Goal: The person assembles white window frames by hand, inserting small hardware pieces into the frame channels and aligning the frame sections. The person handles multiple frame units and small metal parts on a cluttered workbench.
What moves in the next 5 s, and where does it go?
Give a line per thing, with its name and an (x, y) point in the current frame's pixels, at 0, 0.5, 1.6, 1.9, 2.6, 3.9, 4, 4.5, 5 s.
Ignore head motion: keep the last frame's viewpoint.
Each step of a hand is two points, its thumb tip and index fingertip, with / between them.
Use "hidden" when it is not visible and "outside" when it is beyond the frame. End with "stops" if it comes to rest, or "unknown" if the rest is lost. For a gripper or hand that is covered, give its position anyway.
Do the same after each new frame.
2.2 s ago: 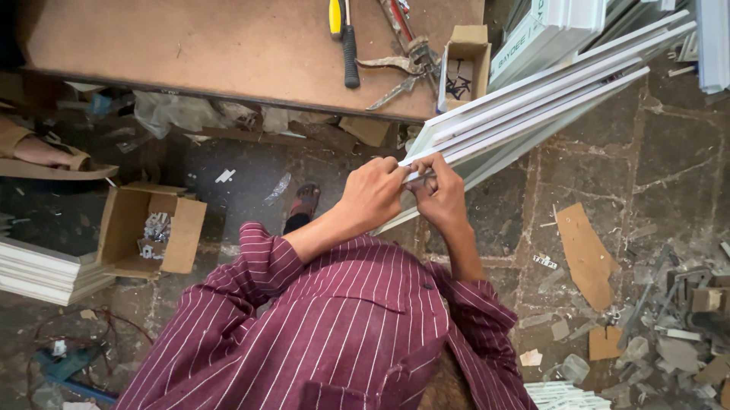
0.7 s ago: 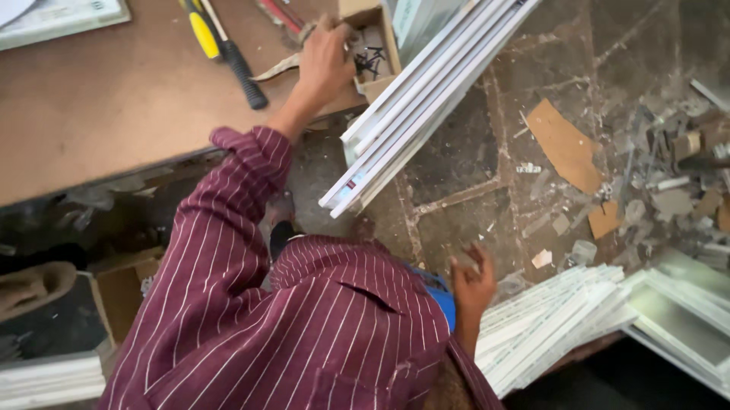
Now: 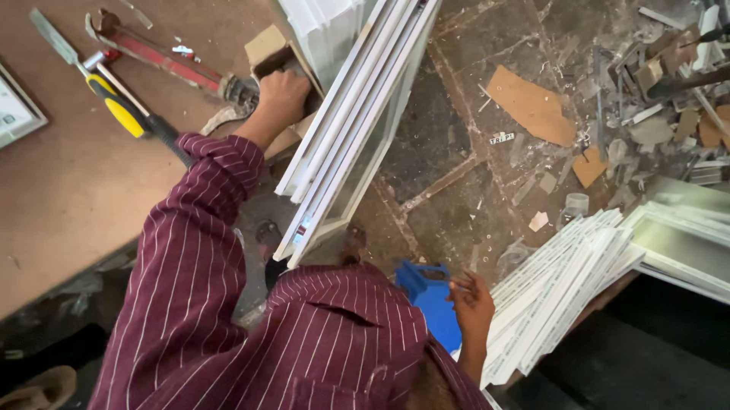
bunch of small black screws: hidden hidden (267, 78) (302, 150) (378, 207) (186, 273) (191, 272) (235, 277) (273, 277)
small black screw: hidden hidden hidden hidden hidden (223, 241) (228, 242) (315, 189) (315, 189)
left hand: (299, 101)/(299, 96) (298, 99)/(296, 93) (268, 80)/(260, 76) (293, 127)/(285, 127) (386, 214)/(380, 204) (194, 275)/(190, 265) (201, 273)/(195, 266) (237, 285)/(233, 278) (275, 286)/(273, 276)
right hand: (452, 286)/(465, 271) (454, 284)/(467, 268) (485, 263)/(491, 245) (476, 251)/(479, 232) (445, 225)/(440, 204) (239, 253)/(230, 240) (246, 253)/(236, 240) (292, 234)/(294, 226) (305, 292)/(286, 257)

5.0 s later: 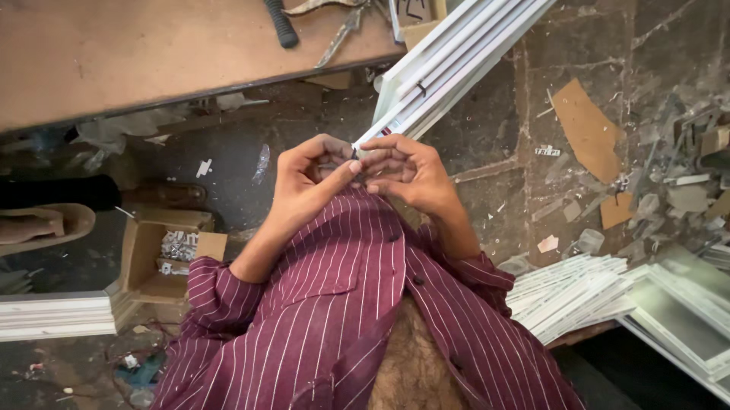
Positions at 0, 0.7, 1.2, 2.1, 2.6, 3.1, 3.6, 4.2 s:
bunch of small black screws: (354, 157) (333, 143) (321, 142) (314, 143) (266, 142) (242, 136) (232, 130) (224, 139)
small black screw: (359, 155) (397, 144) (426, 113) (428, 81) (416, 68) (422, 67) (422, 73) (425, 73)
left hand: (354, 166)/(353, 157) (336, 153)/(332, 144) (322, 151)/(318, 145) (315, 150)/(309, 145) (268, 149)/(260, 146) (243, 141)/(238, 138) (233, 136)/(228, 132) (225, 144)/(220, 142)
right hand: (371, 189)/(365, 148) (406, 137)/(403, 132) (435, 114)/(436, 104) (442, 77)/(433, 69) (426, 66)/(416, 57) (432, 62)/(419, 54) (435, 65)/(416, 65) (444, 60)/(419, 65)

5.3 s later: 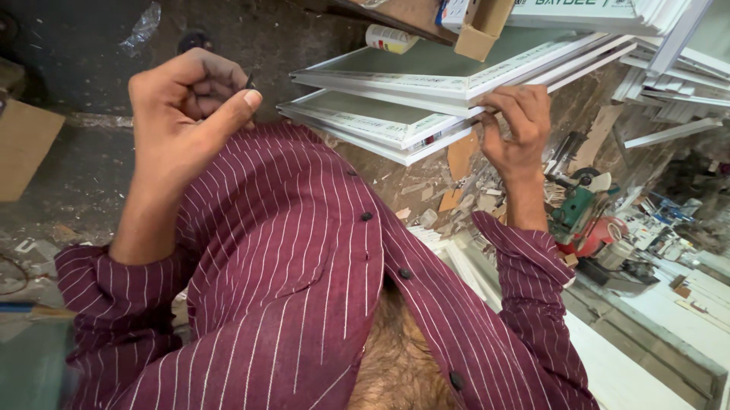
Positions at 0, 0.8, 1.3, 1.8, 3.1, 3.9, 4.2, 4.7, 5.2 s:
bunch of small black screws: (250, 82) (224, 68) (225, 58) (229, 67) (246, 72) (219, 89) (224, 79) (242, 78) (227, 86)
small black screw: (481, 109) (481, 108) (471, 118) (469, 116) (470, 121) (476, 114) (478, 114) (474, 112) (479, 109)
left hand: (252, 92)/(242, 95) (225, 75)/(218, 78) (224, 68)/(214, 69) (226, 76)/(218, 78) (245, 78)/(236, 79) (220, 93)/(211, 88) (222, 90)/(213, 86) (242, 86)/(234, 86) (230, 92)/(221, 93)
right hand: (485, 112)/(485, 101) (488, 115)/(484, 103) (465, 117)/(473, 109) (469, 118)/(474, 109) (465, 121)/(472, 112) (480, 106)/(483, 101) (479, 107)/(484, 100) (483, 110)/(478, 96) (485, 104)/(483, 96)

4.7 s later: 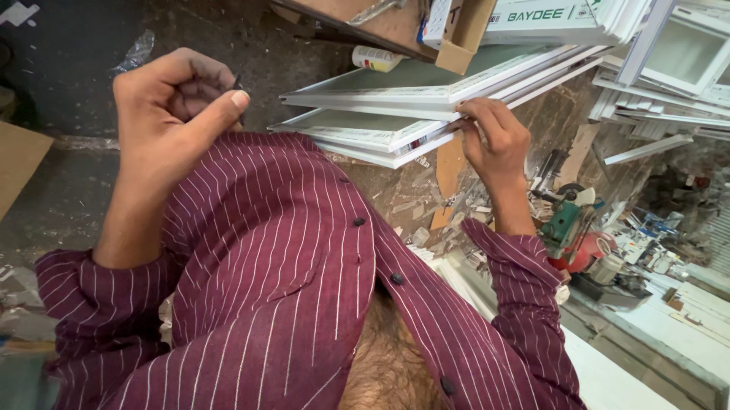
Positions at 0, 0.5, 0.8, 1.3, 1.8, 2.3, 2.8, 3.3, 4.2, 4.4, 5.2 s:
bunch of small black screws: (237, 85) (222, 94) (225, 87) (225, 91) (215, 91) (217, 85) (222, 83) (222, 84) (233, 100) (241, 104) (299, 125)
small black screw: (460, 121) (464, 118) (467, 120) (474, 115) (475, 116) (467, 121) (453, 128) (452, 127) (447, 123) (446, 125) hidden
left hand: (237, 94)/(229, 93) (226, 99)/(216, 100) (227, 94)/(219, 96) (226, 96)/(216, 97) (216, 96)/(207, 97) (221, 98)/(212, 91) (225, 89)/(218, 83) (226, 92)/(219, 87) (237, 111)/(229, 104) (242, 114)/(235, 108) (296, 132)/(290, 125)
right hand: (468, 119)/(462, 105) (470, 114)/(467, 105) (470, 119)/(479, 102) (484, 108)/(485, 96) (480, 110)/(479, 99) (472, 116)/(468, 103) (460, 125)/(457, 112) (460, 122)/(456, 112) (455, 119)/(450, 107) (444, 124)/(447, 110) unknown

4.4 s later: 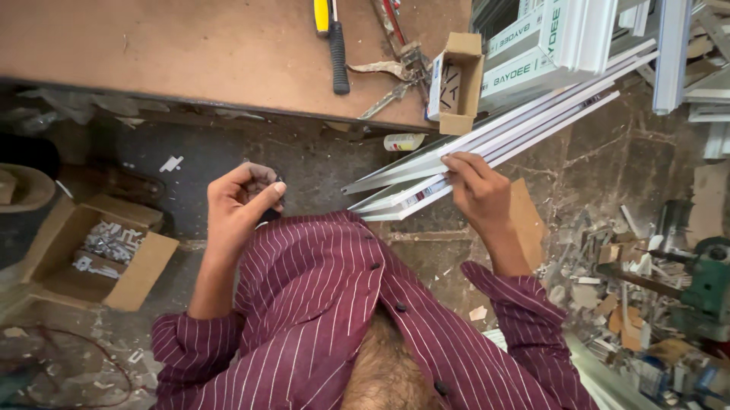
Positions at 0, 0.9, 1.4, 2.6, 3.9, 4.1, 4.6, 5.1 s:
bunch of small black screws: (279, 180) (318, 187) (382, 215) (487, 268) (467, 274) stops
left hand: (280, 186)/(276, 183) (316, 192)/(311, 188) (377, 220)/(373, 216) (484, 274)/(481, 264) (467, 282)/(461, 277) (464, 281)/(465, 270) (460, 283)/(462, 273) (450, 290)/(454, 282)

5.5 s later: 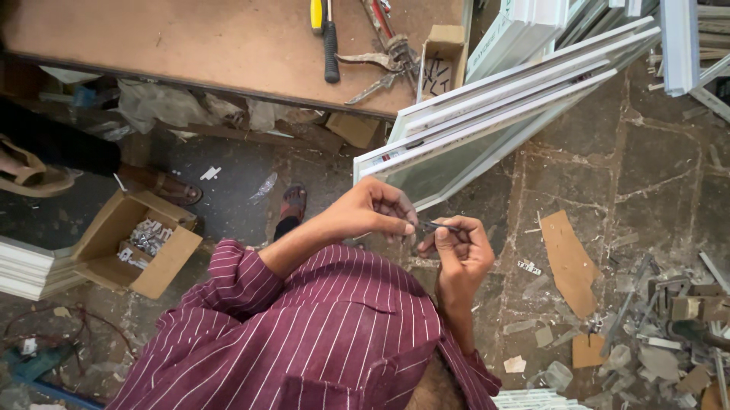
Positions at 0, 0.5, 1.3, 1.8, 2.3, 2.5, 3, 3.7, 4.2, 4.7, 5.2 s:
bunch of small black screws: (431, 227) (411, 217) (396, 218) (392, 225) (392, 226) (392, 225) (393, 215) (386, 209) (389, 201) stops
left hand: (409, 230)/(411, 225) (406, 217)/(405, 214) (391, 219)/(391, 213) (384, 228)/(387, 221) (384, 229)/(389, 221) (384, 226)/(387, 218) (384, 216)/(388, 208) (378, 212)/(382, 204) (381, 200)/(382, 197) stops
right hand: (441, 228)/(446, 223) (422, 225)/(426, 223) (390, 226)/(394, 215) (387, 228)/(388, 223) (386, 228)/(386, 221) (385, 229)/(386, 222) (388, 222)/(402, 211) (384, 214)/(402, 206) (391, 208)/(402, 192) (390, 205)/(399, 191) (387, 204)/(391, 189)

